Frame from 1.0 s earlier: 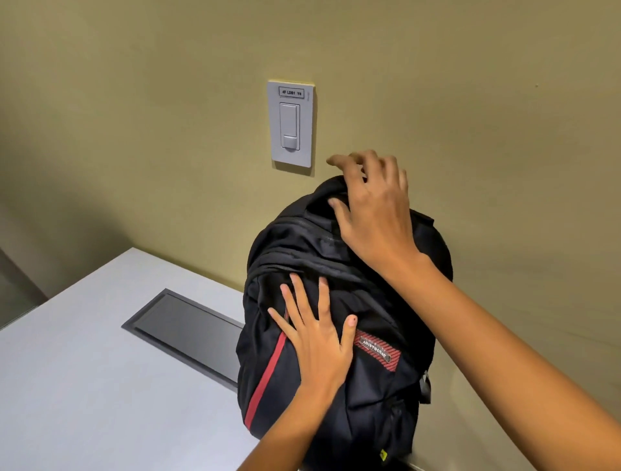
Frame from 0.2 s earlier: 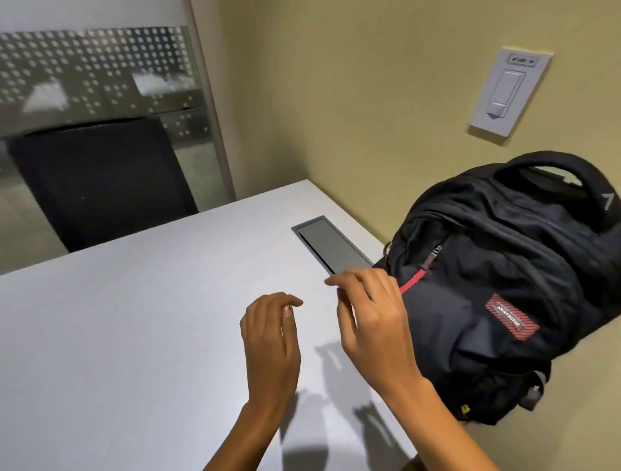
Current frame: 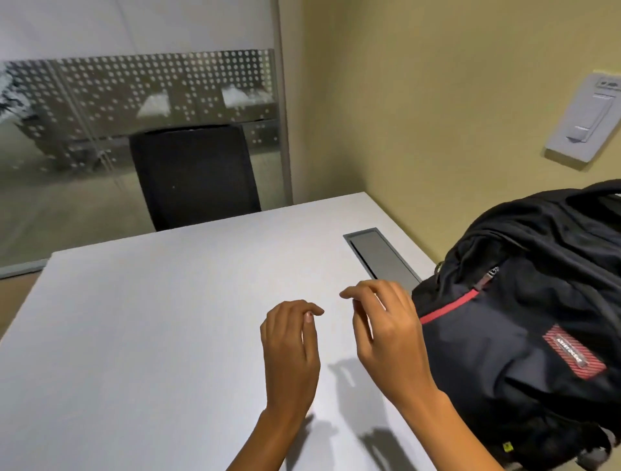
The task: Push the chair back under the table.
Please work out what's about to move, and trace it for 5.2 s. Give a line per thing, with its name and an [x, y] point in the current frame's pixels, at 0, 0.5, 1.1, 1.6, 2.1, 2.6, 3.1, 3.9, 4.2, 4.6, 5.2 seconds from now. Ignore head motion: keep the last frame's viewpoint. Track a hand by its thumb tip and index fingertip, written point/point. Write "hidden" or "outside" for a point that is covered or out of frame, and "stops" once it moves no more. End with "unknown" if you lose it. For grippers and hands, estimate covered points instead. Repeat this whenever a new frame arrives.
left hand: [301, 315]/[318, 313] outside/[292, 467] unknown
right hand: [359, 307]/[346, 295] [345, 415]/[323, 416] unknown

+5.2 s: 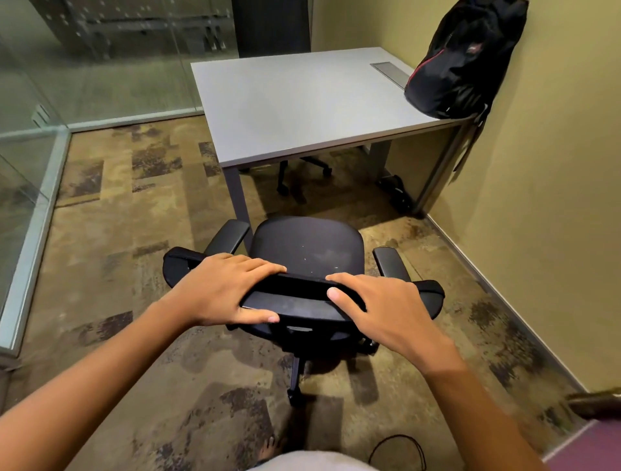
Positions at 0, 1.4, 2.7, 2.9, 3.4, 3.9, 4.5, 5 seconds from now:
black wheeled office chair: [306, 291] [367, 242] [402, 192] [402, 187] [406, 176] [404, 171] [405, 174] [397, 173]
left hand: [280, 314]/[286, 267] [419, 192]/[403, 171] [499, 113]/[467, 107] [494, 109]/[466, 102] [489, 95]/[464, 91] [488, 88]/[460, 87] [493, 92]/[457, 96] [476, 92]/[444, 94]
right hand: [333, 290]/[327, 271] [451, 174]/[437, 175] [499, 105]/[485, 114] [500, 96]/[485, 106] [497, 81]/[484, 91] [495, 75]/[480, 88] [501, 79]/[488, 93] [489, 75]/[474, 89]

